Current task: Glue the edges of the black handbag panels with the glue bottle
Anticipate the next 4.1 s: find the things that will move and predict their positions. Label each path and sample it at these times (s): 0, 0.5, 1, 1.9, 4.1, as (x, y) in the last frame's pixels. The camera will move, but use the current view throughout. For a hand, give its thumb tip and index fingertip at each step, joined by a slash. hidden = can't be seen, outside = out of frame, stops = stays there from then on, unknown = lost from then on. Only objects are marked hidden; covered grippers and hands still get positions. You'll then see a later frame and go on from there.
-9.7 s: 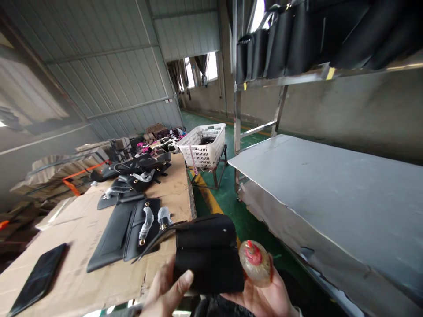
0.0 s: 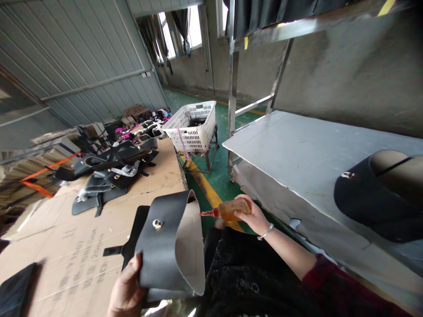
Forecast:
glue bottle with red nozzle: (231, 210) (233, 220) (236, 244) (231, 220) (254, 235)
black leather handbag shell: (165, 244) (165, 244) (166, 245) (167, 245) (169, 270)
right hand: (233, 211)/(236, 201) (235, 221)/(237, 210) (242, 245)/(239, 230) (236, 216)/(237, 210) (264, 233)/(259, 224)

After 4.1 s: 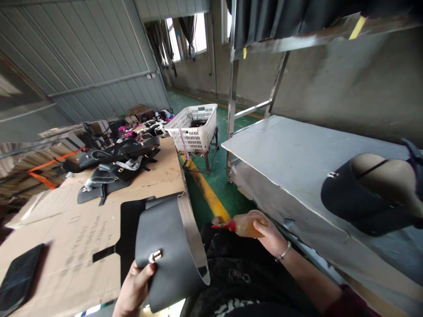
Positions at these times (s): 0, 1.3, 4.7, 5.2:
glue bottle with red nozzle: (245, 225) (234, 230) hidden (258, 229)
black leather handbag shell: (167, 249) (167, 252) (152, 201) (158, 211)
left hand: (154, 262)/(156, 255) (153, 267)/(151, 260) (136, 179)/(133, 174) (141, 223)/(144, 220)
right hand: (253, 223)/(250, 216) (238, 229)/(238, 219) unknown

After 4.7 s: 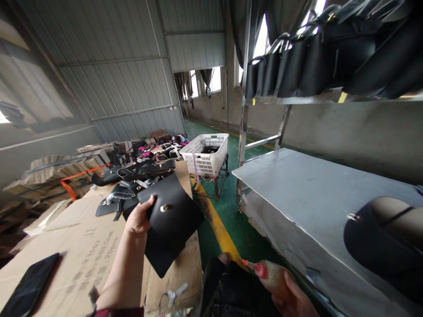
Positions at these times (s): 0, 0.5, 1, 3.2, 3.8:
glue bottle with red nozzle: hidden (274, 272) (249, 256) (248, 259) (244, 264)
black leather handbag shell: (169, 220) (175, 231) (175, 267) (176, 275) (176, 274)
left hand: (159, 197)/(157, 193) (161, 240)/(161, 238) (160, 279)/(160, 275) (159, 279)/(160, 283) (165, 284)/(162, 280)

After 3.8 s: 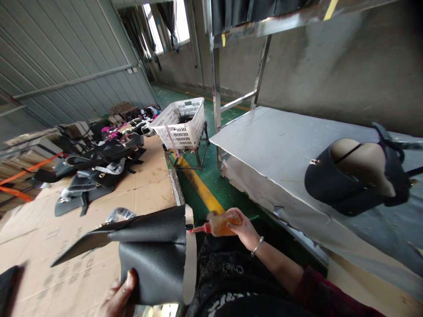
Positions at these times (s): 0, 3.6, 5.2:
glue bottle with red nozzle: (222, 225) (227, 236) (233, 257)
black leather handbag shell: (153, 254) (157, 261) (170, 252)
left hand: (139, 270)/(140, 264) (143, 273)/(143, 269) (150, 259)/(152, 253)
right hand: (227, 224)/(229, 215) (232, 230)/(230, 227) (242, 245)/(229, 248)

